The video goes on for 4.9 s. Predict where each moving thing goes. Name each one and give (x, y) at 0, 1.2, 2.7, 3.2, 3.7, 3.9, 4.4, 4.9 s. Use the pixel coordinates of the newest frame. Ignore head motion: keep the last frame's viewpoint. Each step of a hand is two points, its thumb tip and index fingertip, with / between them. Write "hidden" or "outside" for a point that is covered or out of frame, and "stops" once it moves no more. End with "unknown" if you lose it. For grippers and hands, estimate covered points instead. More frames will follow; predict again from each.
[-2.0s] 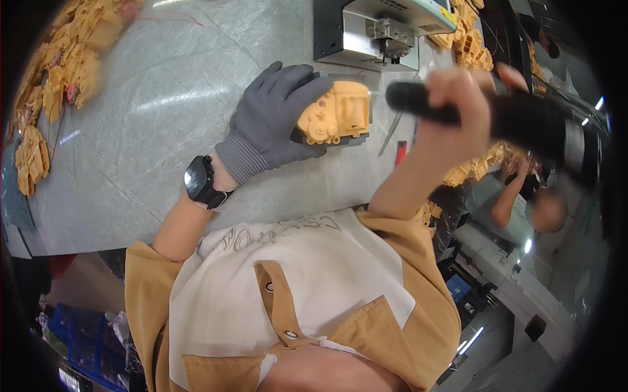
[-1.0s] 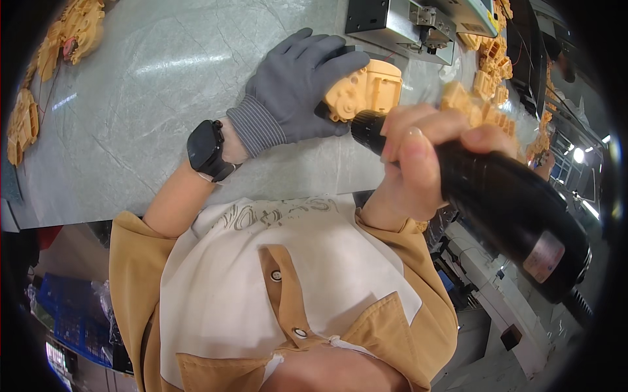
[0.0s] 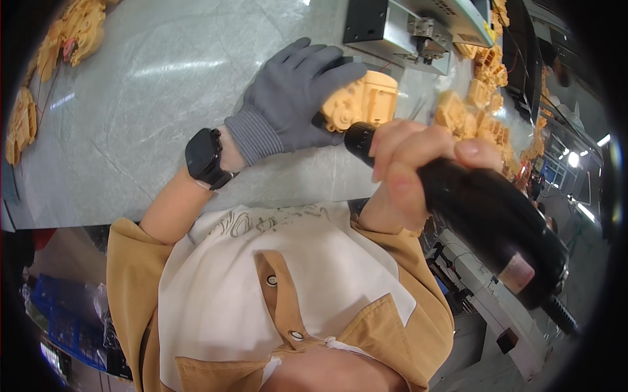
black electric screwdriver: (461, 201) (504, 177) (490, 206) (472, 187) (457, 359) (452, 383) (443, 378) (471, 277)
orange plastic gearbox housing: (359, 101) (360, 100) (363, 97) (362, 99) (375, 94) (156, 183) hidden hidden
orange plastic gearbox housing: (25, 116) (25, 116) (25, 116) (25, 116) (25, 116) (25, 116) (25, 116) (93, 90)
left hand: (334, 124)/(359, 64) (332, 125)/(360, 63) (339, 122)/(359, 65) (337, 123)/(357, 68) (378, 117)/(371, 52) (142, 214)/(128, 148) (28, 186)/(14, 174) (92, 113)/(57, 83)
right hand: (400, 169)/(489, 143) (473, 140)/(531, 130) (477, 181)/(540, 161) (410, 143)/(477, 124) outside/(479, 389) outside outside (450, 297)/(490, 278)

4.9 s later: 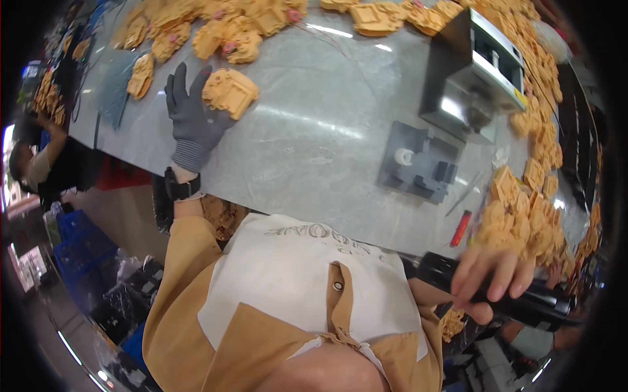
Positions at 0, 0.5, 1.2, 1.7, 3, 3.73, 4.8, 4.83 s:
black electric screwdriver: (496, 292) (499, 350) (497, 344) (555, 192) (511, 200) (503, 184) (480, 194) (479, 194)
orange plastic gearbox housing: (230, 93) (291, 108) (448, 169) (407, 149) stops
left hand: (223, 108)/(207, 72) (301, 124)/(279, 84) (434, 203)/(474, 163) (393, 168)/(424, 126) (382, 173)/(406, 126) (384, 176)/(408, 127) (381, 171)/(407, 125) (381, 170)/(407, 125)
right hand: (474, 315)/(514, 294) (404, 367)/(429, 352) (446, 371)/(443, 368) (551, 160)/(576, 154) (491, 175)/(530, 155) (462, 157)/(501, 145) (459, 192)/(500, 151) (457, 190)/(497, 149)

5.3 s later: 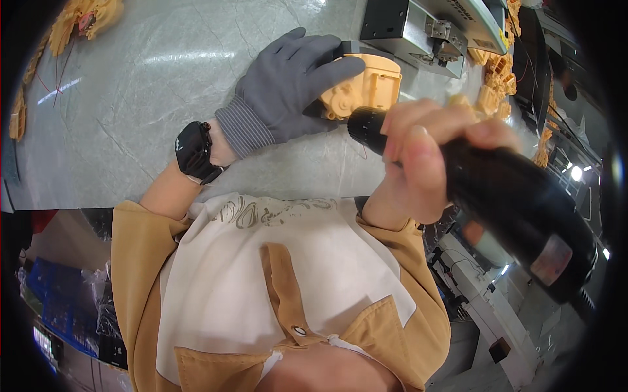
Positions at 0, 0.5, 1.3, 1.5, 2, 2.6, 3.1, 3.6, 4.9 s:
black electric screwdriver: (476, 184) (511, 193) (522, 151) (523, 122) (511, 87) (523, 179) (495, 216) (492, 194) (479, 215)
orange plastic gearbox housing: (360, 87) (359, 88) (358, 89) (357, 87) (360, 87) (365, 90) (267, 126) hidden hidden
left hand: (324, 116)/(359, 62) (326, 120)/(359, 62) (335, 121)/(349, 49) (328, 120)/(349, 50) (339, 120)/(339, 36) (352, 112)/(354, 39) (223, 144)/(224, 97) (30, 219)/(19, 241) (329, 123)/(378, 91)
right hand: (422, 142)/(492, 115) (497, 170)/(535, 157) (490, 94)/(542, 80) (479, 65)/(534, 50) (449, 37)/(508, 29) (520, 133)/(549, 126) (511, 218)/(533, 204) (501, 183)/(519, 170) (482, 210)/(501, 192)

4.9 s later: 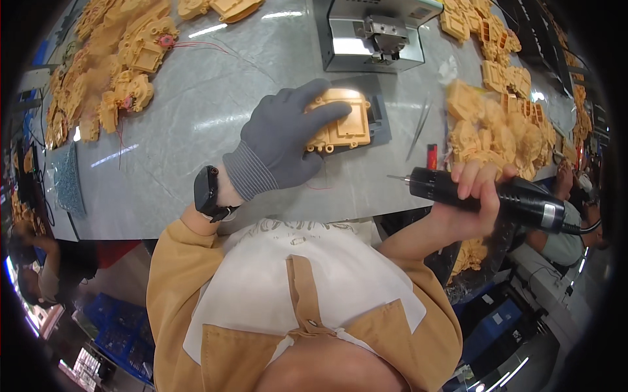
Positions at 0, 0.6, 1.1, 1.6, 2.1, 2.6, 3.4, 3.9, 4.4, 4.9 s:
black electric screwdriver: (491, 198) (516, 177) (490, 49) (484, 122) (450, 126) (439, 129) (440, 145) (383, 156) (361, 167) (494, 32)
orange plastic gearbox housing: (334, 120) (351, 139) (337, 144) (331, 121) stops
left hand: (312, 150)/(340, 109) (359, 162)/(379, 115) (327, 166)/(347, 121) (325, 154)/(309, 93) (325, 153)/(312, 93) (326, 152)/(310, 92) (327, 152)/(315, 91) stops
right hand: (491, 191)/(511, 160) (521, 163)/(546, 139) (456, 3)/outside (456, 92)/(494, 54) (402, 102)/(449, 70) (370, 122)/(424, 85) (424, 135)/(481, 61) (345, 151)/(388, 84) (306, 159)/(344, 121) outside

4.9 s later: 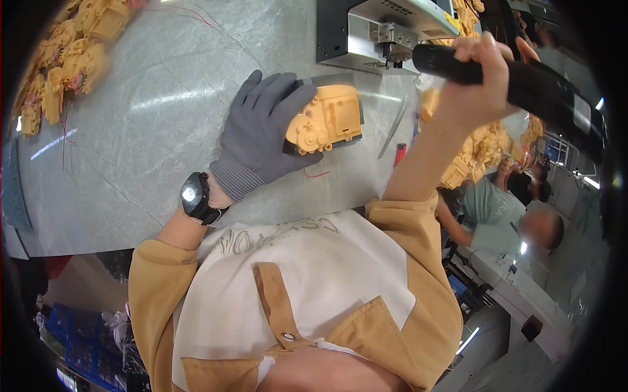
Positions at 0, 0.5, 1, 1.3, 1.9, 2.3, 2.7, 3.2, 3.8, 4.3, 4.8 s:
black electric screwdriver: (510, 83) (480, 144) (444, 95) (436, 89) (483, 207) (479, 201) (463, 180) (479, 178) (470, 136) (474, 146) (470, 149)
orange plastic gearbox housing: (325, 119) (320, 117) (320, 119) (322, 121) (327, 112) (116, 250) hidden hidden hidden hidden hidden
orange plastic gearbox housing: hidden hidden hidden hidden hidden hidden hidden (46, 60) (71, 58) (66, 68) (66, 68)
orange housing with pink gear: hidden hidden hidden hidden hidden (26, 119) (26, 119) (26, 119) (48, 135) (47, 148) (47, 148)
left hand: (308, 148)/(313, 85) (308, 149)/(305, 85) (310, 148)/(306, 86) (313, 149)/(306, 86) (322, 125)/(294, 73) (111, 269)/(99, 226) (70, 329)/(55, 320) unknown
right hand: (484, 39)/(517, 37) (455, 123)/(499, 84) (374, 67)/(428, 24) (356, 67)/(415, 33) (494, 204)/(524, 184) (487, 190)/(502, 174) (459, 165)/(477, 142) (485, 161)/(496, 148) (464, 117)/(478, 101) (469, 126)/(481, 106) (470, 129)/(480, 110)

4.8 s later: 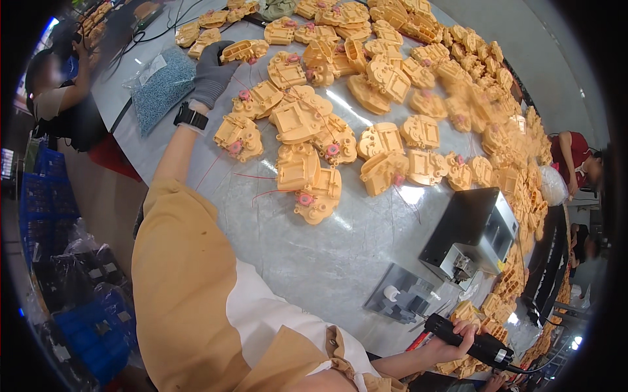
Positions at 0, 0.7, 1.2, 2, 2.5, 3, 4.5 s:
black electric screwdriver: (469, 342) (468, 342) (452, 340) (447, 370) stops
orange plastic gearbox housing: (244, 51) (283, 96) (381, 285) (426, 291) (440, 300) (419, 305) (418, 311)
left hand: (239, 61)/(232, 46) (261, 89)/(243, 76) (373, 261)/(384, 259) (421, 305)/(432, 274) (434, 301)/(438, 280) (421, 295)/(429, 279) (419, 298)/(439, 292)
right hand: (475, 330)/(488, 321) (473, 330)/(485, 323) (445, 333)/(470, 318) (449, 360)/(464, 356) stops

